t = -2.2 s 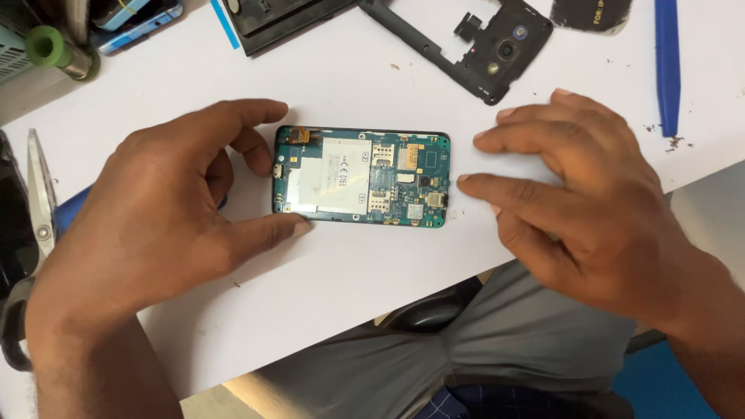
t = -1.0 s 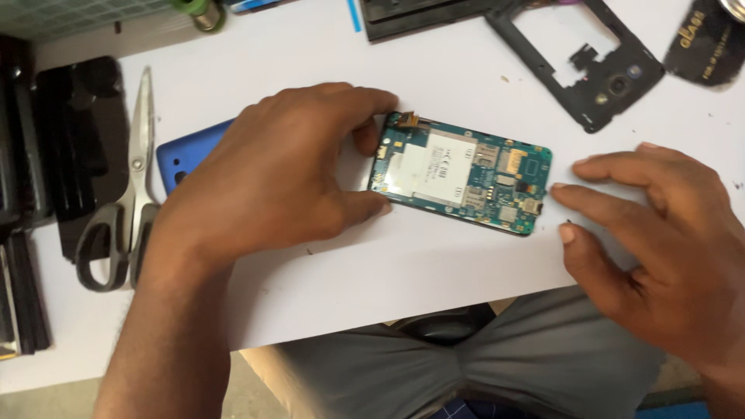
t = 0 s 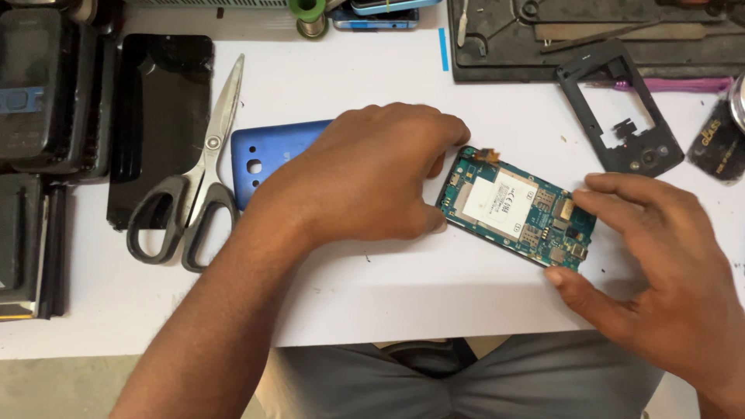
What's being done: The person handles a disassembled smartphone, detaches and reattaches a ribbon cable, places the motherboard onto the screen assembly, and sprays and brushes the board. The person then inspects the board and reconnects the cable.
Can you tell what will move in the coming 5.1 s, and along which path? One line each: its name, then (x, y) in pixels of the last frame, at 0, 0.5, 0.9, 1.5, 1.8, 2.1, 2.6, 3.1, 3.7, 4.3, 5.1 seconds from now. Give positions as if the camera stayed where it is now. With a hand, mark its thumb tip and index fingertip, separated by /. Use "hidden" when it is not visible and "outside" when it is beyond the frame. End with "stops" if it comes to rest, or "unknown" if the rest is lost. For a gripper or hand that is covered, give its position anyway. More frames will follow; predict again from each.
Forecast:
green phone motherboard: (519, 211) (518, 210) (521, 211) (527, 214) (547, 226) (650, 166) (635, 80) stops
left hand: (428, 211)/(436, 174) (424, 212)/(445, 170) (435, 215)/(451, 171) (432, 219)/(448, 177) (434, 215)/(452, 172) (434, 223)/(458, 161) (455, 195)/(470, 139) (480, 167)/(478, 157) (467, 154)/(469, 151) (466, 177)/(482, 163) (463, 177)/(483, 172)
right hand: (555, 274)/(585, 200) (545, 273)/(573, 201) (546, 278)/(572, 207) (555, 264)/(582, 199) (582, 287)/(613, 206) (675, 229)/(720, 168) (643, 139)/(694, 106) (591, 166)/(618, 132) (528, 188)/(520, 157) (543, 174)/(532, 143) (533, 187)/(527, 157)

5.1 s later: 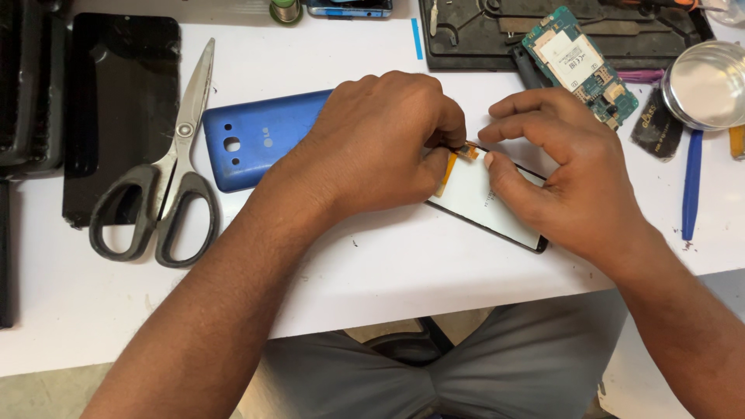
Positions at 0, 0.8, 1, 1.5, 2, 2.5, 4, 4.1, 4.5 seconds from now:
white-backed LCD panel with orange ribbon cable: (488, 193) (487, 192) (489, 195) (488, 194) (489, 189) (491, 191) (515, 191) (521, 194) (534, 189)
black phone front frame with touch glass: (487, 192) (486, 191) (489, 193) (490, 191) (495, 186) (495, 189) (506, 198) stops
left hand: (429, 157)/(448, 152) (432, 158)/(449, 149) (433, 158)/(452, 148) (442, 161)/(445, 140) (462, 143)/(456, 128) (446, 129)/(444, 113) (442, 176)/(455, 146) (440, 201)/(455, 163) (508, 212)/(484, 183)
right hand: (494, 165)/(488, 136) (493, 162)/(485, 135) (492, 162)/(485, 137) (491, 161)/(484, 136) (486, 166)/(485, 137) (487, 156)/(485, 129) (518, 107)/(512, 112) (532, 104)/(525, 109) (561, 90)/(552, 99)

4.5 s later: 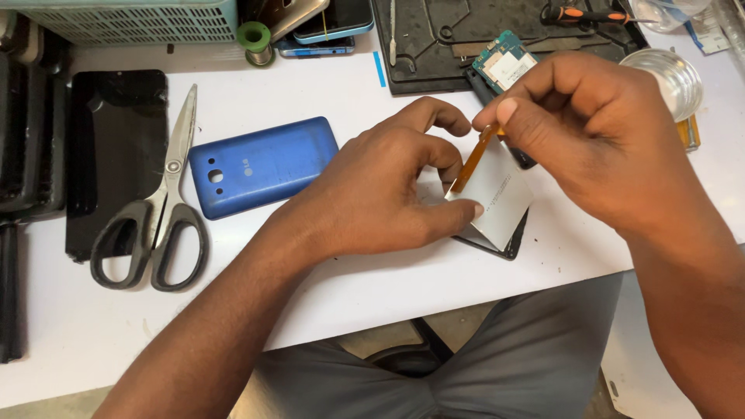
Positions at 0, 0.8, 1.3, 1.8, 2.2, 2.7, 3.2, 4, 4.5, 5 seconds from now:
white-backed LCD panel with orange ribbon cable: (490, 196) (468, 143) (470, 152) (472, 157) (563, 146) (575, 153) (565, 165) (474, 206) (468, 206) (463, 204)
left hand: (468, 219)/(448, 194) (447, 158)/(447, 111) (446, 155)/(440, 84) (449, 160)/(443, 81) (440, 139)/(412, 54) (408, 226)/(437, 98) (391, 218)/(434, 95) (382, 212)/(430, 97) stops
right hand: (501, 107)/(497, 115) (537, 120)/(543, 75) (515, 204)/(546, 72) (482, 217)/(498, 116) (618, 169)/(554, 137) (654, 159)/(554, 166) (590, 208)/(601, 138) (487, 245)/(506, 154) (482, 248)/(501, 155) (474, 252)/(489, 162)

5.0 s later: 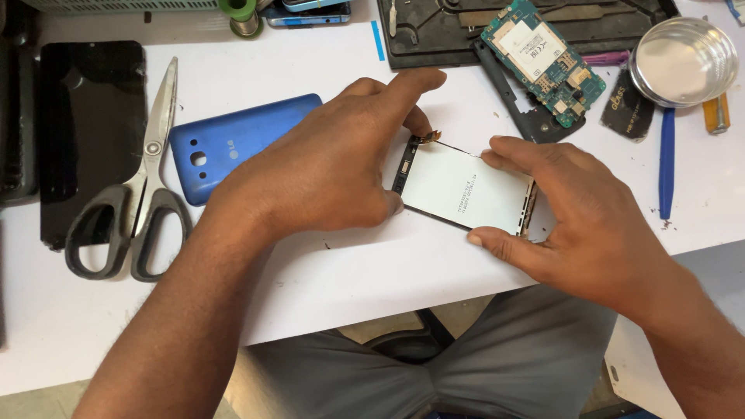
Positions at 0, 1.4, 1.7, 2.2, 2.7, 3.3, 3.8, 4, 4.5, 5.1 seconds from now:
green phone motherboard: (542, 62) (542, 62) (541, 57) (512, 75) (433, 172) (433, 174) (442, 178) (441, 178) (453, 180) (459, 183)
left hand: (382, 200)/(431, 76) (382, 202)/(427, 74) (383, 203)/(427, 75) (437, 180)/(429, 7) (424, 219)/(454, 122) (425, 218)/(448, 133) (428, 227)/(454, 143) (427, 225)/(450, 146) (440, 228)/(462, 150) (447, 235)/(470, 155)
right hand: (478, 243)/(497, 144) (552, 125)/(594, 47) (537, 114)/(578, 40) (521, 145)/(550, 49) (459, 227)/(472, 107) (546, 221)/(561, 147) (519, 260)/(518, 204) (517, 263)/(511, 218) (521, 253)/(523, 229) (520, 250)/(529, 211)

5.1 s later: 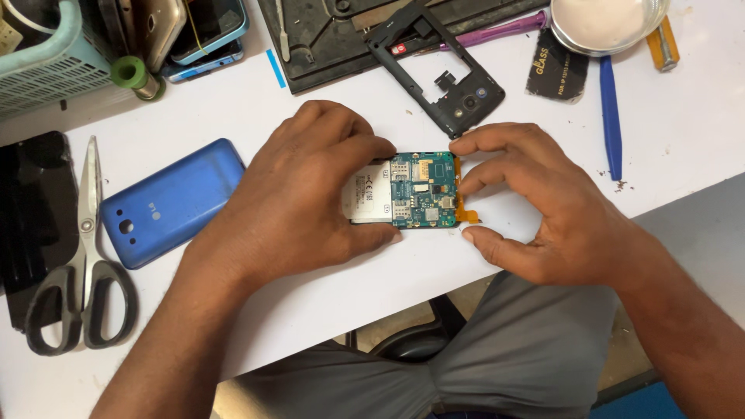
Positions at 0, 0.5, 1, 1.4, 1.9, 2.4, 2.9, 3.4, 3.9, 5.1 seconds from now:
green phone motherboard: (377, 190) (377, 191) (377, 190) (373, 192) (368, 183) (369, 187) (370, 187) (370, 175) (362, 120) (354, 117)
left hand: (386, 240)/(389, 157) (386, 242)/(389, 156) (388, 242)/(386, 155) (382, 237)/(383, 158) (378, 229)/(371, 145) (376, 229)/(375, 148) (380, 232)/(377, 150) (381, 217)/(373, 133) (378, 165)/(323, 86) (324, 118)/(318, 95)
right hand: (469, 238)/(466, 198) (474, 238)/(495, 215) (471, 242)/(473, 219) (472, 237)/(480, 215) (469, 243)/(458, 209) (469, 243)/(457, 210) (474, 237)/(462, 203) (477, 228)/(465, 178) (460, 92)/(458, 81) (445, 91)/(405, 64)

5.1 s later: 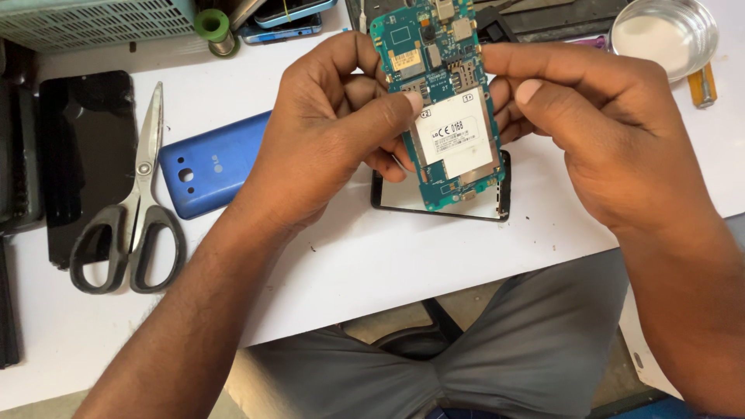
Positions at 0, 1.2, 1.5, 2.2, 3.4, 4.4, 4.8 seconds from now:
green phone motherboard: (438, 102) (479, 141) (488, 144) (504, 144) (468, 169) (458, 175) (448, 171)
left hand: (411, 98)/(405, 77) (370, 160)/(387, 117) (371, 165)/(395, 122) (387, 148)/(397, 129) (382, 145)/(389, 130) (423, 214)/(451, 93) (419, 221)/(442, 94)
right hand: (531, 91)/(493, 61) (504, 191)/(491, 93) (510, 190)/(498, 90) (531, 188)/(516, 90) (491, 206)/(471, 115) (546, 166)/(568, 84) (486, 229)/(542, 175)

